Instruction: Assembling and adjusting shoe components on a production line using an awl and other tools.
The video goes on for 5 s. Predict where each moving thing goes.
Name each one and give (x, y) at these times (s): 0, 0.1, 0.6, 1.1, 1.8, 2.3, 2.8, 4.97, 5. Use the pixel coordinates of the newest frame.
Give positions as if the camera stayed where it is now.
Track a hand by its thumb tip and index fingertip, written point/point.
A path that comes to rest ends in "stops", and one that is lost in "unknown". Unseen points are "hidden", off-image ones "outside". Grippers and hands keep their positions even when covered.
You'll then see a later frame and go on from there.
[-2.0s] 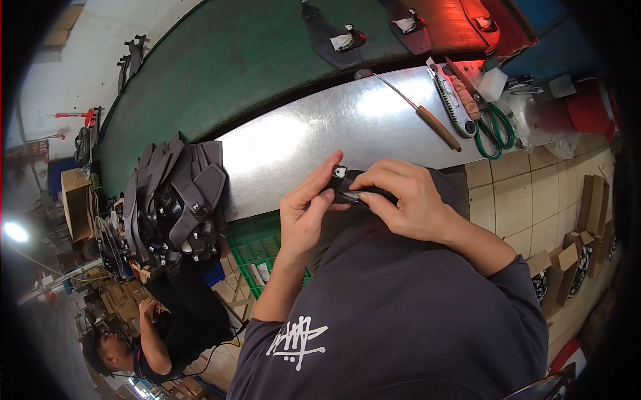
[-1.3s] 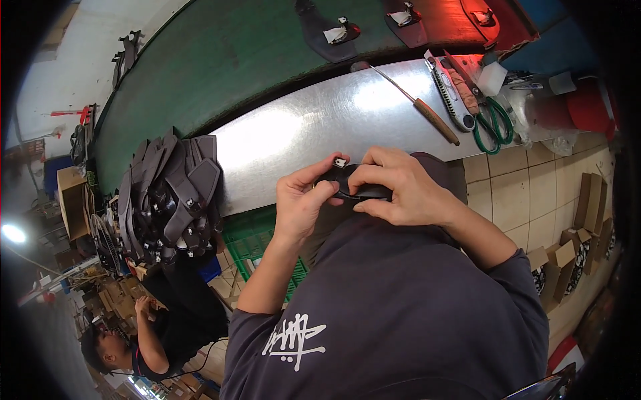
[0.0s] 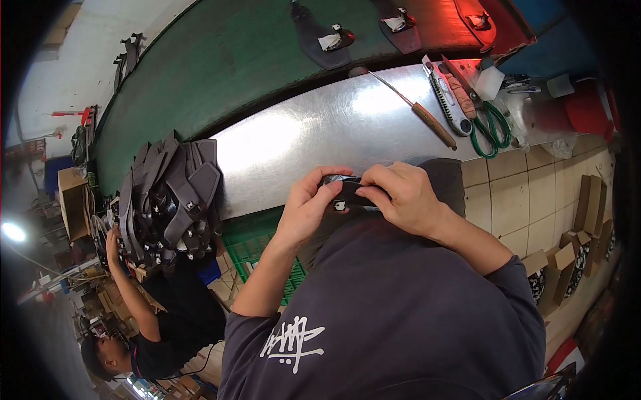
black shoe sole with attached heel: (359, 194) (357, 200) (358, 207) (362, 158) (373, 159) (375, 158) (352, 136) (281, 153) (282, 150)
left hand: (336, 182)/(349, 171) (340, 184)/(349, 177) (336, 187)/(344, 186) (277, 153)/(276, 139) (152, 339)/(151, 346) (310, 233)/(304, 243) (321, 211)/(318, 227) (261, 201)/(272, 183) (263, 198)/(274, 180)
right hand: (363, 191)/(372, 185) (362, 196)/(370, 189) (358, 194)/(356, 188) (345, 132)/(341, 129) (363, 130)/(353, 126) (364, 131)/(353, 124) (328, 108)/(346, 54) (409, 107)/(407, 87) (406, 113)/(405, 93)

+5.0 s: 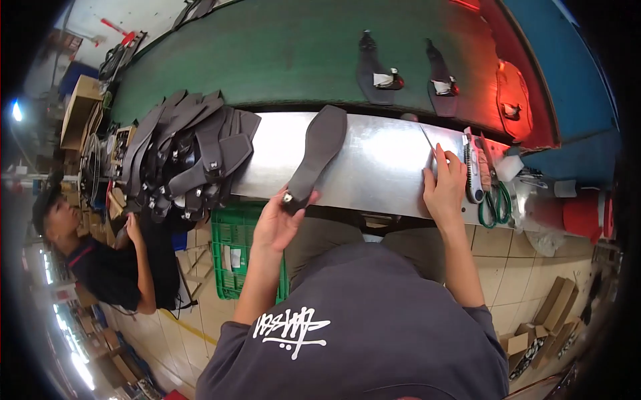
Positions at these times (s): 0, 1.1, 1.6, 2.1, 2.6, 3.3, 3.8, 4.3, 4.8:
black shoe sole with attached heel: (317, 157) (381, 153) (397, 175) (398, 163) (343, 132) (350, 141) (375, 159) (321, 148) hidden
wooden-handled awl: (436, 158) (387, 195) (367, 210) (372, 208) (371, 203) (366, 220) (367, 187) (374, 174) (422, 163)
left hand: (283, 191)/(298, 180) (338, 166)/(350, 177) (317, 153)/(337, 174) (312, 157)/(333, 178) (306, 158)/(334, 166) (318, 152)/(347, 165) (351, 170)/(365, 179) (313, 155)/(314, 148) (84, 156)/(84, 155)
right hand: (434, 167)/(440, 150) (386, 201)/(376, 183) (369, 212)/(359, 196) (374, 211)/(373, 206) (376, 208)/(375, 206) (368, 225)/(364, 225) (355, 212)/(355, 170) (374, 192)/(365, 162) (425, 173)/(422, 155)

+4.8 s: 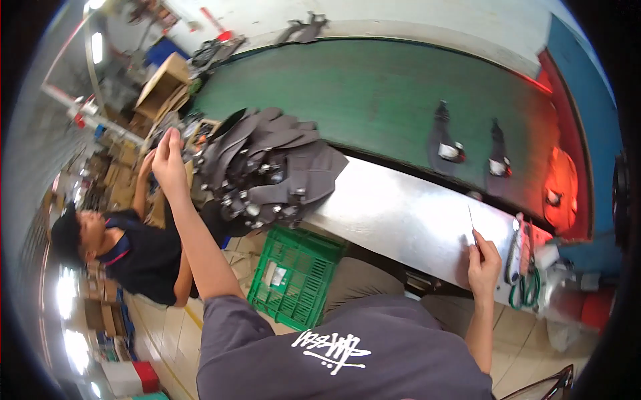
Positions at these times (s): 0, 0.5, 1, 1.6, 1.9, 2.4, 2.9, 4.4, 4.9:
wooden-handled awl: (476, 238) (490, 245) (504, 237) (497, 248) stops
black shoe sole: (441, 140) (435, 129) (477, 170) (462, 254) (450, 269) (465, 275) (445, 237) (445, 237) (438, 235)
black and white shoe heel: (452, 152) (442, 148) (461, 164) (424, 235) (422, 248) (416, 247) (381, 229) (419, 267) (415, 246)
left hand: (174, 132)/(171, 130) (452, 154)/(430, 131) (462, 173)/(456, 162) (416, 234)/(427, 216) (417, 248)/(424, 230) (411, 238)/(422, 228) (378, 222)/(389, 218) (416, 247)/(425, 249) (403, 227)/(414, 227)
right hand: (476, 247)/(477, 230) (484, 246)/(491, 227) (492, 243)/(500, 238) (451, 277)/(468, 265) (443, 284)/(457, 250) (471, 244)/(477, 222) (493, 238)/(495, 222) (431, 280)/(427, 272) (432, 223)/(455, 223)

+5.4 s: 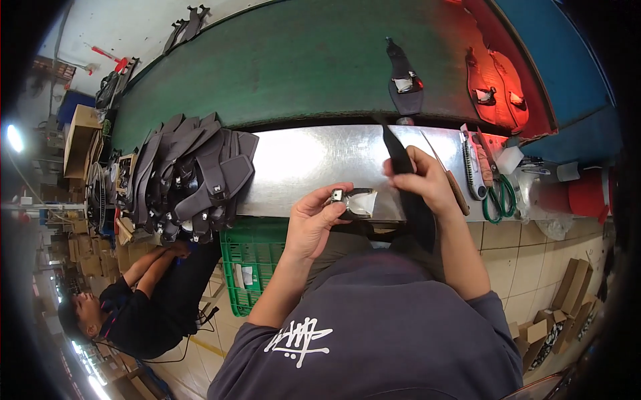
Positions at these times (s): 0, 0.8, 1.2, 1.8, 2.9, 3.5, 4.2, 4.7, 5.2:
black shoe sole: (411, 190) (398, 220) (395, 221) (398, 224) (388, 228) (390, 223) (394, 227) (380, 226) (383, 228)
black and white shoe heel: (355, 202) (360, 209) (359, 210) (362, 215) (367, 222) (370, 217) (369, 211) (359, 217) (367, 225)
left hand: (338, 204)/(340, 184) (352, 217)/(353, 193) (352, 218)/(354, 196) (356, 227)/(360, 204) (355, 227)/(368, 203) (357, 224)/(369, 202) (362, 216)/(370, 195) (350, 206)/(362, 184) (363, 215)/(377, 206)
right hand: (395, 177)/(409, 172) (395, 237)/(392, 203) (393, 235)/(389, 204) (395, 236)/(389, 207) (388, 237)/(385, 211) (388, 237)/(385, 228) (384, 238)/(386, 227) (384, 235)/(387, 223) (388, 227)/(399, 224)

